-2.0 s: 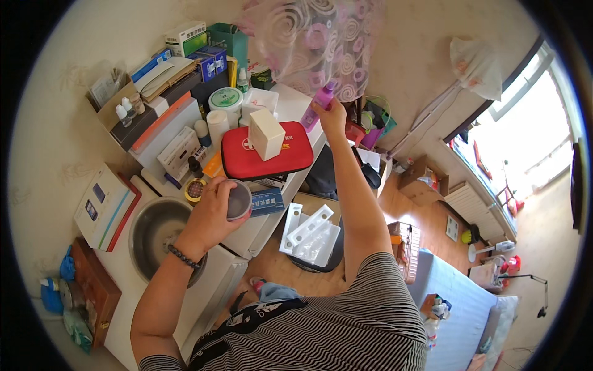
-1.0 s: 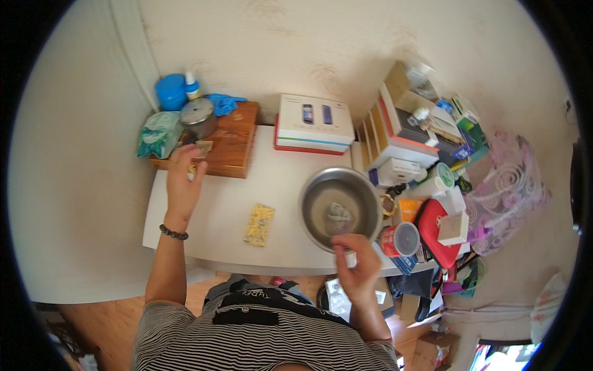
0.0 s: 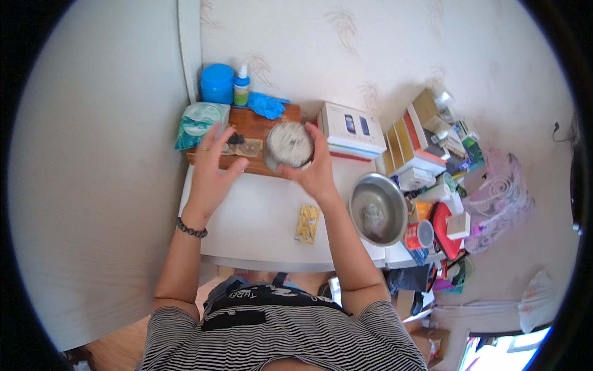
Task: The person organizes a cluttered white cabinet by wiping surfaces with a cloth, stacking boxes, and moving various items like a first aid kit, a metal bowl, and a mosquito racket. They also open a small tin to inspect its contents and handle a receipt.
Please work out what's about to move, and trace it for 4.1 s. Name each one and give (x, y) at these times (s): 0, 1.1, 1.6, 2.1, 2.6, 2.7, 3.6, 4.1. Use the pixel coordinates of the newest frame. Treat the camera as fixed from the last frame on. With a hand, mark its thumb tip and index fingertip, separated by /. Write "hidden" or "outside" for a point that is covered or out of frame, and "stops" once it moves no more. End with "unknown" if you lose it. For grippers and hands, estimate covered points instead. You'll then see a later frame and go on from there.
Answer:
round metal tin: (288, 151) (292, 242) (311, 269) (319, 290) (310, 268) (307, 262) (299, 226) (296, 220)
round metal tin lid: (290, 144) (286, 242) (293, 273) (302, 295) (300, 261) (295, 248) (272, 208) (254, 216)
small metal part with round disc: hidden hidden hidden hidden (315, 264) (317, 260) (311, 227) (306, 221)
left hand: (243, 163)/(229, 131) (293, 262)/(290, 219) (299, 297)/(303, 248) (304, 315)/(315, 272) (306, 289)/(296, 233) (299, 271)/(286, 218) (274, 209)/(266, 181) (255, 228)/(251, 193)
right hand: (278, 166)/(309, 127) (281, 264)/(293, 220) (317, 284)/(301, 236) (322, 282)/(301, 268) (335, 254)/(302, 247) (336, 246)/(298, 237) (324, 212)/(305, 206) (323, 208)/(305, 202)

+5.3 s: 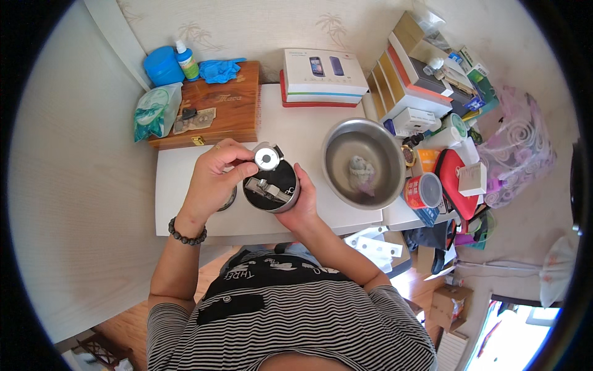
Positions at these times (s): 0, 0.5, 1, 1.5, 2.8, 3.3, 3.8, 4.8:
round metal tin: (271, 186) (273, 187) (276, 192) (273, 193) (267, 189) (265, 192) (266, 197) (385, 237)
round metal tin lid: (228, 198) (228, 198) (228, 198) (228, 198) (210, 184) (240, 193) (250, 195) (386, 233)
small metal part with round disc: (267, 159) (275, 176) (283, 185) (284, 187) (286, 188) (265, 192) hidden hidden
left hand: (254, 169)/(258, 159) (261, 182)/(263, 172) (273, 181)/(273, 176) (264, 186)/(270, 178) (217, 206)/(198, 165) (261, 214)/(255, 163) (268, 206)/(260, 165) (374, 267)/(396, 186)
right hand: (297, 164)/(271, 159) (297, 165)/(271, 162) (295, 168)/(271, 167) (290, 168)/(267, 167) (290, 168)/(261, 167) (276, 170)/(256, 168) (276, 178)/(263, 168) (339, 251)/(382, 197)

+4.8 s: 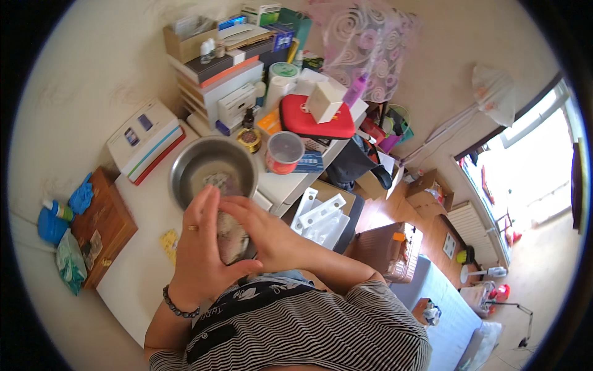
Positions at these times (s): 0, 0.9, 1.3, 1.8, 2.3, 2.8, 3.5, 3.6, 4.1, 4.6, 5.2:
round metal tin: (235, 237) (343, 106) (341, 113) stops
round metal tin lid: (225, 237) (346, 100) (345, 107) stops
blue rubber glove: (79, 201) (79, 201) (79, 201) (83, 198) (128, 265) (134, 288) (134, 295) (136, 295) (134, 308) stops
blue rubber glove: (84, 192) (84, 192) (84, 192) (84, 192) (84, 192) (91, 201) (117, 292) stops
left hand: (262, 262)/(214, 190) (212, 221)/(195, 189) (152, 254)/(139, 240) (85, 200)/(83, 194) (122, 263)/(134, 264) (143, 296)/(142, 298) (135, 295)/(125, 289) (140, 298)/(129, 291) (109, 270)/(109, 262) (120, 269)/(120, 265) (126, 306)/(125, 304)
right hand: (239, 266)/(222, 202) (336, 124)/(363, 97) (351, 121)/(376, 104) (298, 159)/(316, 131) (141, 261)/(129, 249) (94, 190)/(91, 185) (92, 206)/(92, 202) (95, 208)/(94, 204) (117, 258)/(120, 257) (145, 267)/(141, 258) (181, 247)/(169, 235)

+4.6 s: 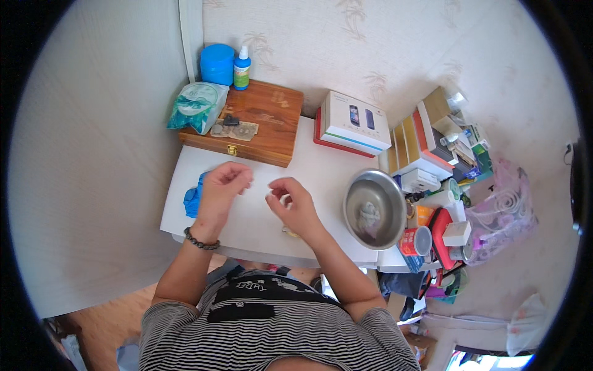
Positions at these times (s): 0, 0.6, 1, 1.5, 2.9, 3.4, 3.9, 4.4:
yellow blister pack: (289, 230) (291, 208) (293, 208) (290, 205) (294, 210) stops
thin toothpick: hidden hidden hidden (288, 215) (301, 239) (298, 235) hidden hidden
left hand: (249, 174)/(251, 171) (198, 190)/(199, 188) (222, 207)/(223, 205) (283, 216)/(284, 215) (282, 216)/(294, 196) (280, 216)/(290, 197) stops
right hand: (267, 198)/(270, 188) (299, 216)/(304, 200) (295, 221)/(305, 205) (294, 221)/(297, 215) (302, 243)/(303, 241) (299, 240)/(301, 237) (300, 232)/(307, 232) (302, 233)/(307, 235)

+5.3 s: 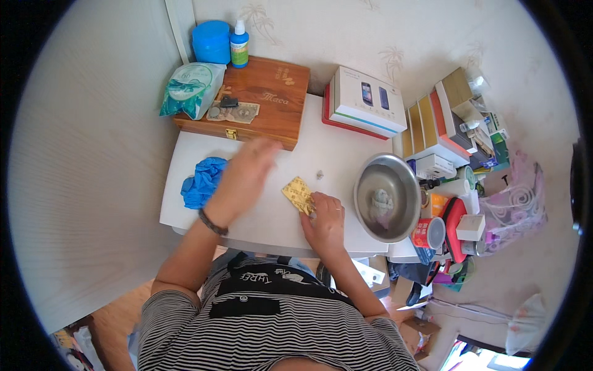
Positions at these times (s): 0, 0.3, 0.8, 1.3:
small black block: (229, 102) (242, 135) (266, 190) (266, 193)
left hand: (270, 166)/(278, 148) (222, 106)/(233, 92) (263, 187)/(269, 179) (253, 187)/(257, 178)
right hand: (304, 216)/(312, 196) (299, 217)/(305, 195) (317, 197)/(316, 182) (293, 194)/(293, 191)

